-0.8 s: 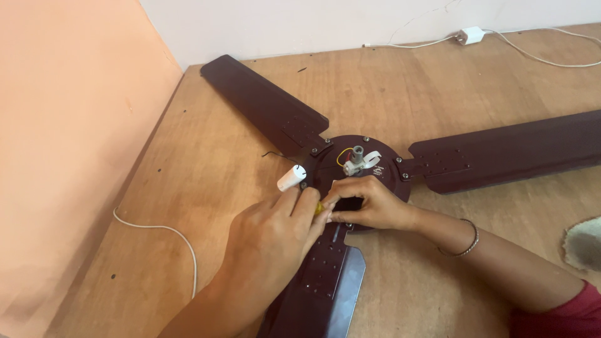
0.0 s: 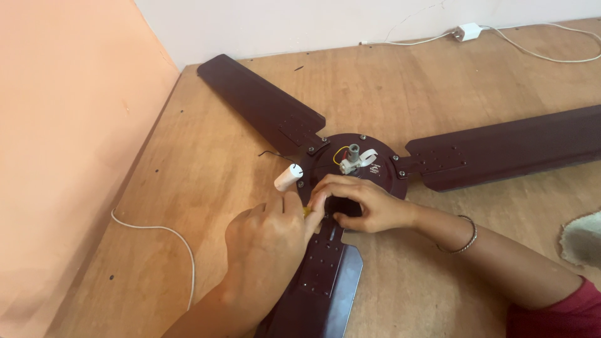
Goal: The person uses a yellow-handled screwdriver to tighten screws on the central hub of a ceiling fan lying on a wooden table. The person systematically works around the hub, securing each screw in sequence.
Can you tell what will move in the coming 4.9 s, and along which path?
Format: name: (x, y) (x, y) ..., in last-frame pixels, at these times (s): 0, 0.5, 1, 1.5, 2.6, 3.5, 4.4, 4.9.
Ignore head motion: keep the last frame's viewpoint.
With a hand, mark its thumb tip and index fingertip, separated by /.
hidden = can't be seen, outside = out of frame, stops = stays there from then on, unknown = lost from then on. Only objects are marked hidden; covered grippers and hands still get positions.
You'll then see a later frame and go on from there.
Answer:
yellow-handled screwdriver: (308, 211) (309, 213) hidden hidden hidden (308, 245) (322, 217) (335, 231)
left hand: (325, 202)/(289, 214) (322, 200)/(288, 220) (312, 233)/(320, 220) (320, 229)/(319, 219) (320, 230)/(321, 227) (310, 245)/(307, 220) (330, 225)/(317, 202) (347, 226)/(334, 217)
right hand: (338, 219)/(316, 207) (338, 215)/(321, 205) (330, 224)/(318, 204) (329, 231)/(321, 212) (350, 225)/(336, 218) (346, 235)/(332, 206) stops

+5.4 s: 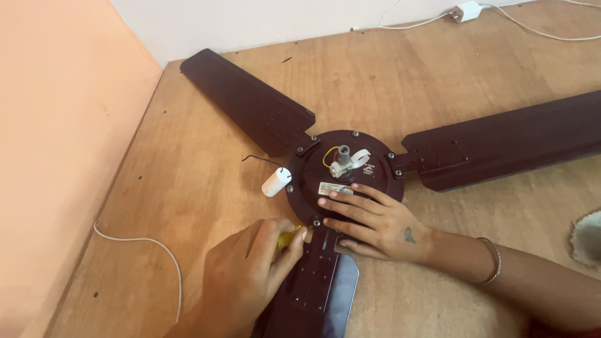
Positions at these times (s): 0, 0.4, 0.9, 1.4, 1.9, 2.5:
yellow-handled screwdriver: (288, 238) (294, 233) (307, 235) (309, 251) (251, 237) (214, 216)
left hand: (304, 233)/(287, 230) (311, 229)/(293, 225) (316, 244)/(310, 205) (323, 256)/(313, 225) (254, 260)/(250, 239) (293, 214)/(284, 181)
right hand: (342, 244)/(326, 220) (343, 242)/(327, 219) (318, 248)/(307, 219) (320, 253)/(307, 224) (339, 227)/(341, 208) (360, 211)/(375, 151)

